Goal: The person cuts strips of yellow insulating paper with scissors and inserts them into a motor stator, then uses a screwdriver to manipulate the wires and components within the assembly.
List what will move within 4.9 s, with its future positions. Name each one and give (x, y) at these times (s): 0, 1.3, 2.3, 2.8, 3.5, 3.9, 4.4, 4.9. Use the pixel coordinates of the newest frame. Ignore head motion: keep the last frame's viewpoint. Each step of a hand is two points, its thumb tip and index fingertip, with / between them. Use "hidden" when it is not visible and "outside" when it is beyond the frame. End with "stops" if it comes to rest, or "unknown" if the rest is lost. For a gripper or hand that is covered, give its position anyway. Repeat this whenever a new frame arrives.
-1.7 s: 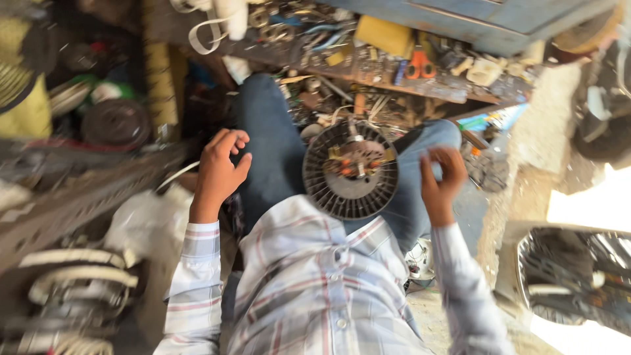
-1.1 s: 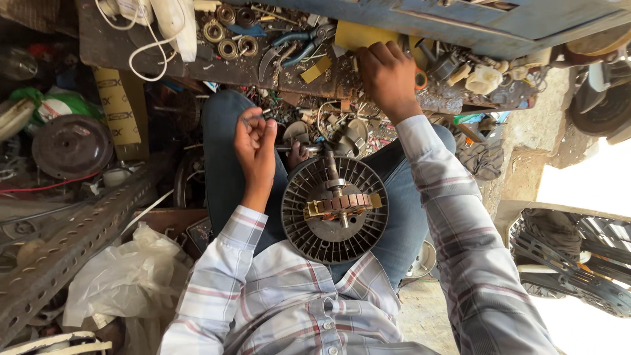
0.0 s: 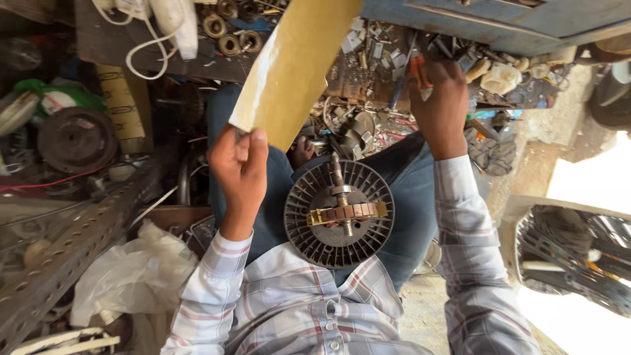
large yellow insulating paper sheet: (291, 64) (399, 266) (456, 266) (479, 255) (491, 245) (423, 167) (362, 163) (355, 152)
orange-handled scissors: (417, 65) (473, 288) (490, 271) (505, 273) (523, 260) (454, 177) (408, 164) (400, 155)
left hand: (259, 134)/(260, 133) (313, 254)/(316, 262) (385, 280)/(375, 272) (323, 68)/(324, 50) (238, 93)/(241, 99) (243, 130)/(242, 125) (297, 113)/(296, 110) (308, 104)/(306, 100)
right hand: (415, 77)/(424, 68) (453, 302)/(448, 265) (472, 264)/(471, 268) (495, 262)/(491, 265) (503, 249)/(501, 251) (443, 178)/(447, 168) (388, 170)/(393, 164) (376, 164)/(379, 160)

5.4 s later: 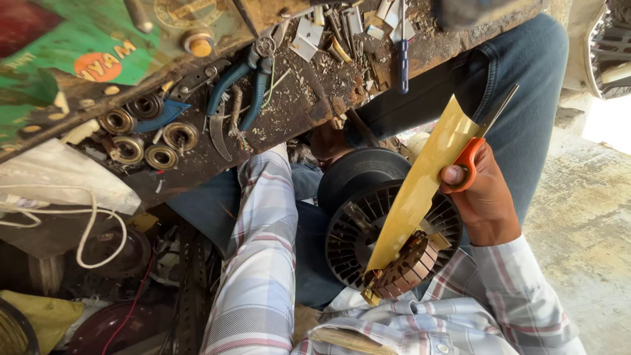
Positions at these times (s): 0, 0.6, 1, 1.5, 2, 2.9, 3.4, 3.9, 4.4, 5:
large yellow insulating paper sheet: (422, 182) (403, 175) (411, 170) (415, 153) (488, 125) (534, 173) (493, 294) (484, 312) (490, 340) (495, 324)
orange-handled scissors: (477, 145) (457, 145) (474, 146) (471, 133) (542, 131) (593, 185) (556, 275) (580, 312) (458, 349) (450, 336)
short yellow paper strip: hidden hidden hidden hidden (327, 147) (245, 280) (412, 308) (411, 306) (426, 310) (426, 306)
left hand: (303, 81)/(295, 76) (304, 73)/(293, 67) (327, 92)/(321, 87) (351, 158)/(339, 159) (345, 163)/(338, 158) (261, 308)/(243, 312) (416, 334)/(408, 326) (422, 328)/(403, 325) (438, 321)/(410, 328) (434, 319)/(415, 318)
right hand: (446, 171)/(443, 149) (430, 168)/(426, 150) (445, 166)/(444, 151) (446, 149)/(446, 139) (521, 131)/(524, 123) (567, 184)/(576, 175) (526, 276)/(541, 266) (544, 312)/(568, 285) (457, 348)/(453, 353) (454, 336)/(453, 337)

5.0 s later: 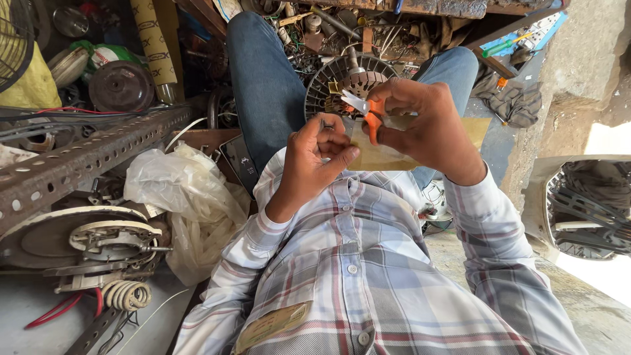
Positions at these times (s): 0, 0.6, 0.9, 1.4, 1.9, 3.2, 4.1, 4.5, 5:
large yellow insulating paper sheet: (406, 148) (409, 150) (410, 150) (411, 150) (402, 83) (398, 82) (399, 78) (404, 84) (409, 86)
orange-handled scissors: (369, 113) (365, 110) (365, 110) (365, 107) (416, 192) (362, 165) (360, 162) (362, 163) (361, 157)
short yellow paper strip: (353, 158) (353, 147) (355, 145) (356, 141) (332, 106) (334, 107) (331, 104) (333, 108) (334, 110)
left hand: (356, 149)/(343, 131) (356, 150)/(342, 138) (358, 150)/(344, 140) (357, 149)/(357, 140) (338, 116)/(334, 106) (337, 118)/(334, 108) (336, 117)/(331, 108) (337, 121)/(334, 112) (339, 124)/(334, 114)
right hand: (370, 133)/(372, 102) (371, 131)/(369, 104) (372, 130)/(368, 101) (372, 129)/(366, 100) (404, 186)/(414, 165) (357, 189)/(345, 165) (358, 188)/(345, 169) (357, 188)/(346, 168) (357, 184)/(344, 160)

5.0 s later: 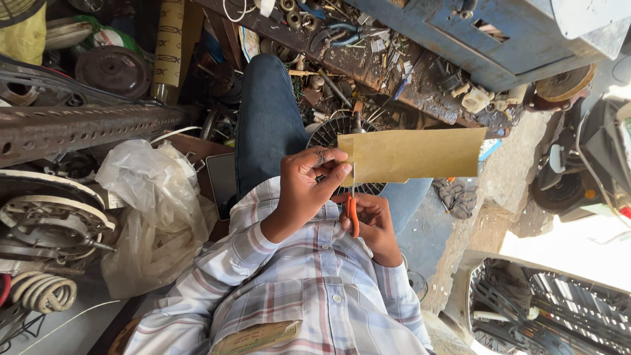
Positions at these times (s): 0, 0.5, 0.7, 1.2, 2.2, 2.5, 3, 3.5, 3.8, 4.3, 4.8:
large yellow insulating paper sheet: (414, 155) (411, 156) (413, 161) (406, 152) (398, 151) (398, 149) (396, 152) (395, 153) (386, 157) (380, 183) (393, 196)
orange-handled scissors: (352, 201) (351, 198) (353, 198) (356, 197) (362, 193) (363, 191) (362, 199) (361, 199) (358, 201) (347, 215) (403, 187)
short yellow paper strip: (346, 154) (345, 158) (347, 161) (348, 164) (352, 171) (352, 163) (348, 146) (348, 146) (347, 148) (345, 150) (322, 134)
narrow yellow paper strip: hidden hidden hidden hidden hidden hidden hidden hidden hidden (337, 185) (322, 168)
left hand: (347, 167)/(345, 157) (347, 170)/(345, 160) (347, 171)/(345, 162) (349, 175)/(347, 165) (353, 182)/(351, 175) (345, 176)/(349, 165) (339, 156)/(348, 164) (344, 155)/(344, 161) (343, 159)/(338, 166) (334, 151)/(336, 161) (320, 149)/(314, 158)
right hand: (342, 225)/(335, 200) (341, 219)/(334, 196) (343, 216)/(337, 198) (347, 213)/(344, 196) (354, 213)/(353, 202) (355, 212)/(355, 201) (351, 216)/(345, 196) (352, 219)/(349, 201) (352, 220)/(344, 202) (345, 233)/(333, 214) (390, 201)/(404, 185)

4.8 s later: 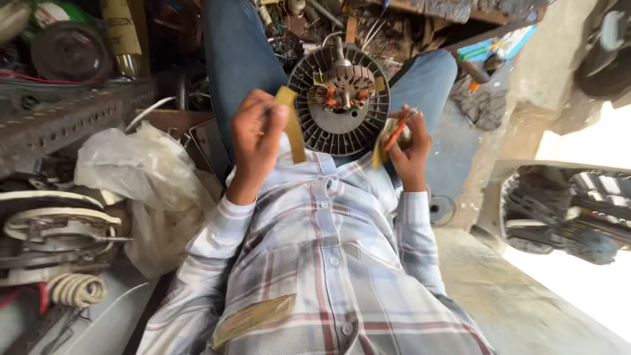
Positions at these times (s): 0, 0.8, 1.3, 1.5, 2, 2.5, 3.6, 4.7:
large yellow insulating paper sheet: (386, 143) (406, 159) (398, 158) (397, 159) (393, 160) (369, 146) (364, 145) (371, 112)
orange-handled scissors: (399, 128) (425, 139) (419, 130) (421, 133) (413, 134) (382, 113) (378, 110) (387, 204)
short yellow paper strip: (284, 98) (270, 99) (294, 96) (287, 97) stops
narrow yellow paper strip: (295, 136) (301, 138) (301, 138) (301, 138) (299, 146) (320, 154) (328, 158) (312, 142)
left hand: (285, 115)/(284, 126) (282, 111)/(285, 107) (302, 113)/(298, 101) (307, 129)/(284, 107) (306, 145)/(298, 134) (328, 158)/(321, 144) (332, 148)/(330, 147) (313, 130)/(307, 128)
right hand: (387, 147)/(400, 126) (409, 147)/(430, 130) (400, 140)/(423, 127) (401, 141)/(425, 128) (396, 146)/(418, 124) (371, 135)/(395, 107) (365, 134)/(387, 107) (383, 206)/(385, 188)

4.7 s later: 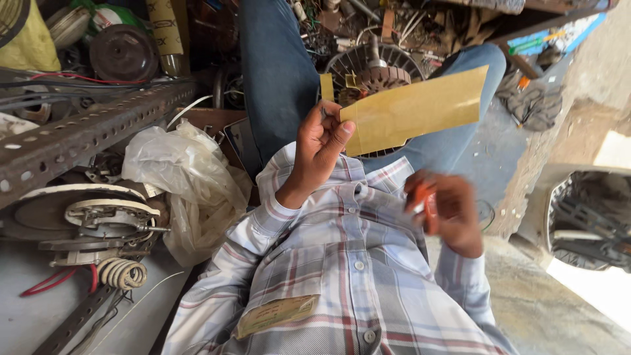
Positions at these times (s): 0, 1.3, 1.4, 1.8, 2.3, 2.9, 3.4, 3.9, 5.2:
large yellow insulating paper sheet: (416, 109) (413, 94) (413, 93) (412, 91) (419, 104) (420, 101) (421, 101) (402, 90) (357, 138)
orange-handled scissors: (424, 204) (369, 175) (369, 175) (367, 170) (368, 163) (371, 162) (376, 162) (377, 152) (432, 93)
narrow yellow paper strip: (350, 136) (345, 130) (345, 129) (344, 129) (349, 137) (351, 136) (354, 139) (349, 137) (320, 104)
left hand: (352, 124)/(346, 121) (344, 116)/(339, 115) (345, 116)/(339, 115) (343, 116)/(338, 116) (346, 122)/(341, 125) (347, 122)/(342, 127) (352, 127)/(348, 130) (349, 130)/(343, 133) (319, 101)/(315, 90)
right hand: (419, 206)/(423, 188) (364, 200)/(358, 185) (364, 199)/(357, 184) (361, 194)/(354, 178) (363, 189)/(355, 170) (366, 186)/(356, 166) (366, 180)/(359, 160) (375, 172)/(378, 148) (419, 106)/(442, 72)

